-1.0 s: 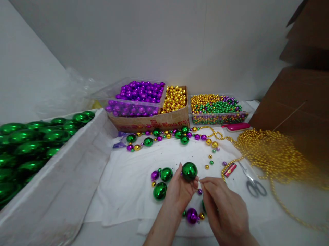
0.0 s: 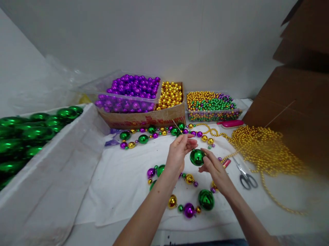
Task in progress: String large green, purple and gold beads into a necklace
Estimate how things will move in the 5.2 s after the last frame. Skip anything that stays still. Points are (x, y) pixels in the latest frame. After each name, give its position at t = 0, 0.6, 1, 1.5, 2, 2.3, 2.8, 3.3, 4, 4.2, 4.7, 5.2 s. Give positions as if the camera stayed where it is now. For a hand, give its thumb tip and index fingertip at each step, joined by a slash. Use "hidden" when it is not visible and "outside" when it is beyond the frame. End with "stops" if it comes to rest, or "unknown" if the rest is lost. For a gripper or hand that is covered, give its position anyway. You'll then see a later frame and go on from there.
long beading needle: (180, 130) (194, 138) (197, 148) (194, 125) (227, 128) (255, 123) (228, 143) (207, 169) (211, 158) (211, 158) (207, 162) (212, 162)
large green bead: (197, 157) (200, 169) (202, 171) (206, 170) (202, 174) (200, 172) (197, 172) (196, 173) stops
left hand: (189, 135)/(194, 137) (200, 140)/(203, 142) (190, 145)/(193, 143) (212, 181)/(209, 163) (203, 181)/(209, 176) (202, 180)/(207, 177) (196, 183)/(204, 182) (194, 184)/(204, 181) (191, 175)/(196, 165) (182, 166)/(186, 161) (190, 178)/(195, 166) (193, 182)/(199, 171)
right hand: (206, 158)/(202, 150) (200, 162)/(199, 164) (211, 152)/(209, 155) (227, 145)/(227, 149) (264, 157)/(262, 160) (270, 161)/(265, 163) (250, 161)/(248, 166) (237, 162)/(236, 170) (244, 163)/(244, 169) (242, 163)/(242, 169) (237, 161)/(236, 166) (251, 162)/(249, 168)

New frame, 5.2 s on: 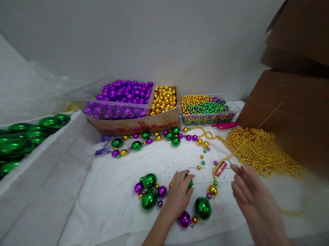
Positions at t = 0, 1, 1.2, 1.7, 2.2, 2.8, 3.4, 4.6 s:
long beading needle: (206, 168) (218, 164) (212, 164) (202, 157) (201, 158) (208, 161) (209, 162) (208, 167)
left hand: (189, 190)/(195, 178) (187, 190)/(197, 181) (187, 189)/(197, 181) (187, 186)/(189, 172) (189, 188)/(192, 171) (190, 188)/(193, 173) (192, 189)/(191, 170) (195, 165)/(199, 165)
right hand: (244, 167)/(243, 173) (244, 168)/(245, 174) (240, 167)/(241, 174) (231, 157)/(231, 163) (221, 164)/(222, 168) (230, 166)/(232, 169) (232, 168)/(233, 172) (228, 170)/(227, 172)

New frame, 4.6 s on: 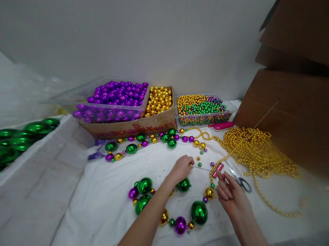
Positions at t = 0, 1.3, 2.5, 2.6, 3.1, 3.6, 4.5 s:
long beading needle: (204, 169) (183, 182) (182, 163) (175, 159) (200, 159) (224, 159) (220, 156)
small gold bead: (192, 165) (176, 175) (198, 189) (198, 189) (198, 187) (198, 187) (201, 187)
left hand: (192, 167)/(195, 167) (174, 176)/(175, 172) (187, 165)/(187, 162) (194, 172)/(191, 160) (202, 185)/(204, 188) (204, 190)/(205, 188) (181, 163)/(184, 168)
right hand: (224, 172)/(224, 174) (203, 197)/(198, 189) (200, 168)/(199, 171) (203, 164)/(202, 167) (234, 159)/(234, 162) (246, 165)/(249, 173) (238, 169)/(239, 172)

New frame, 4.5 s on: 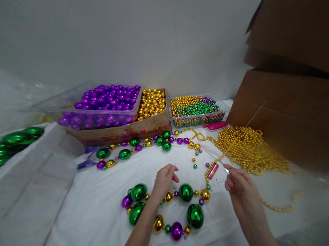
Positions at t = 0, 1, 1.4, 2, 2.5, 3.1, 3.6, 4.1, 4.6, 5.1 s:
long beading needle: (213, 157) (199, 162) (201, 155) (202, 157) (201, 158) (198, 157) (201, 158) (205, 160) (196, 164) (191, 190)
medium purple bead: (179, 141) (179, 141) (179, 141) (179, 141) (179, 141) (179, 141) (179, 141) (182, 140) (175, 181) (166, 181)
left hand: (176, 166)/(178, 171) (190, 192)/(189, 177) (193, 198)/(192, 180) (186, 193)/(185, 176) (180, 182)/(181, 173) (178, 183)/(180, 176) (178, 172)/(180, 166) (184, 143)/(185, 140) (172, 176)/(177, 176) (162, 181)/(168, 178)
right hand: (231, 170)/(232, 173) (229, 167)/(230, 173) (233, 159)/(234, 164) (232, 161)/(233, 166) (232, 164)/(233, 169) (230, 162)/(232, 165) (231, 162)/(232, 166) (234, 163)/(234, 167) (229, 169)/(230, 172) (217, 201)/(218, 196)

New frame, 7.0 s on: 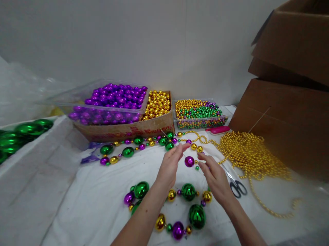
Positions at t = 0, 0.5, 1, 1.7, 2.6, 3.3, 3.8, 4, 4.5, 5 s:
long beading needle: (171, 141) (186, 152) (215, 145) (220, 159) (217, 165) (217, 162) (211, 169) (209, 172) (209, 173) (207, 175)
medium purple bead: (190, 161) (198, 179) (207, 186) (204, 189) stops
small green bead: (197, 167) (197, 167) (197, 167) (197, 167) hidden (195, 167) (189, 169) stops
left hand: (184, 145)/(189, 146) (193, 148)/(202, 150) (212, 193)/(214, 182) (190, 172)/(191, 165) (206, 164)/(211, 163) (195, 164)/(197, 165) (188, 172)/(188, 166) stops
right hand: (200, 164)/(195, 155) (210, 159)/(209, 164) (231, 154)/(235, 162) (241, 165)/(245, 170) (251, 168)/(252, 174) (251, 168)/(252, 177) (244, 173)/(244, 179) (241, 175)/(240, 179) (238, 178)/(237, 184) (234, 182)/(232, 184)

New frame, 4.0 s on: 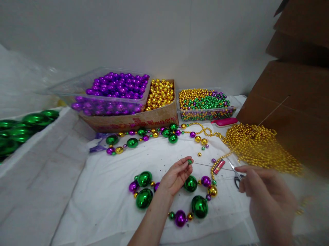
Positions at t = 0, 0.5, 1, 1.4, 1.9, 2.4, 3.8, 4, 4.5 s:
long beading needle: (213, 167) (212, 168) (210, 170) (197, 168) (192, 140) (189, 142) (211, 159) (209, 167) (212, 170)
small green bead: (190, 162) (190, 163) (190, 163) (192, 163) (210, 180) stops
medium gold bead: (198, 139) (198, 139) (198, 139) (198, 139) (198, 139) (198, 139) (182, 165) stops
left hand: (189, 165)/(190, 159) (189, 164)/(189, 160) (190, 165)/(189, 159) (191, 165)/(191, 160) (201, 144)/(200, 147) (200, 146)/(199, 147) (178, 164)/(183, 161) (175, 162)/(182, 162) (175, 163)/(181, 163)
right hand: (249, 173)/(248, 176) (245, 175)/(243, 182) (240, 180)/(237, 182) (215, 185)/(210, 185) (209, 157)/(205, 152) (215, 157)/(215, 159) (255, 168)/(253, 170) (256, 181)/(255, 183) (250, 179)/(245, 183)

